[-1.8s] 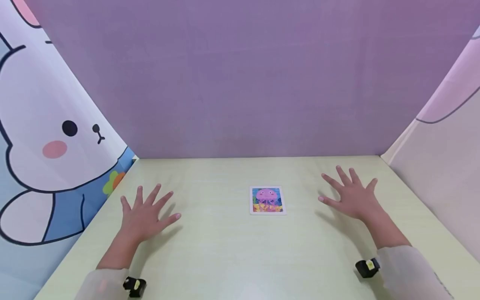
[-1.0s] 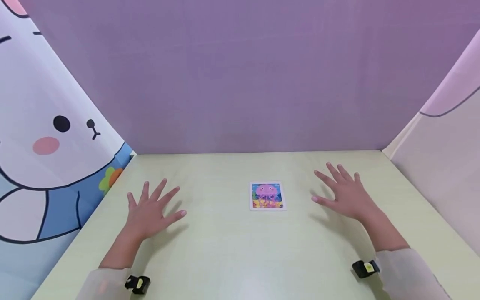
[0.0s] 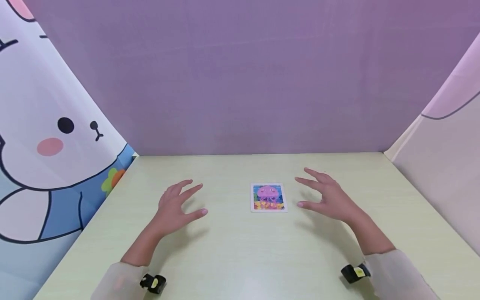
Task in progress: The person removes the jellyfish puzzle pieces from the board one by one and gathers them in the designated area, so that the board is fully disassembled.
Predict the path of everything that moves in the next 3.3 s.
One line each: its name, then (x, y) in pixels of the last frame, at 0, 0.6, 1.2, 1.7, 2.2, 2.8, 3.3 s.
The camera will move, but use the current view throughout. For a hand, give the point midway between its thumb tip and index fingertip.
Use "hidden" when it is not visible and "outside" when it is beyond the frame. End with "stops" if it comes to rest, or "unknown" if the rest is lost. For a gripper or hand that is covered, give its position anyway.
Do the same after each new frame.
left hand: (202, 199) (217, 197) (228, 195) (234, 193) (246, 192) (253, 190) (255, 191)
right hand: (296, 193) (287, 192) (276, 191) (270, 192) (265, 193) stops

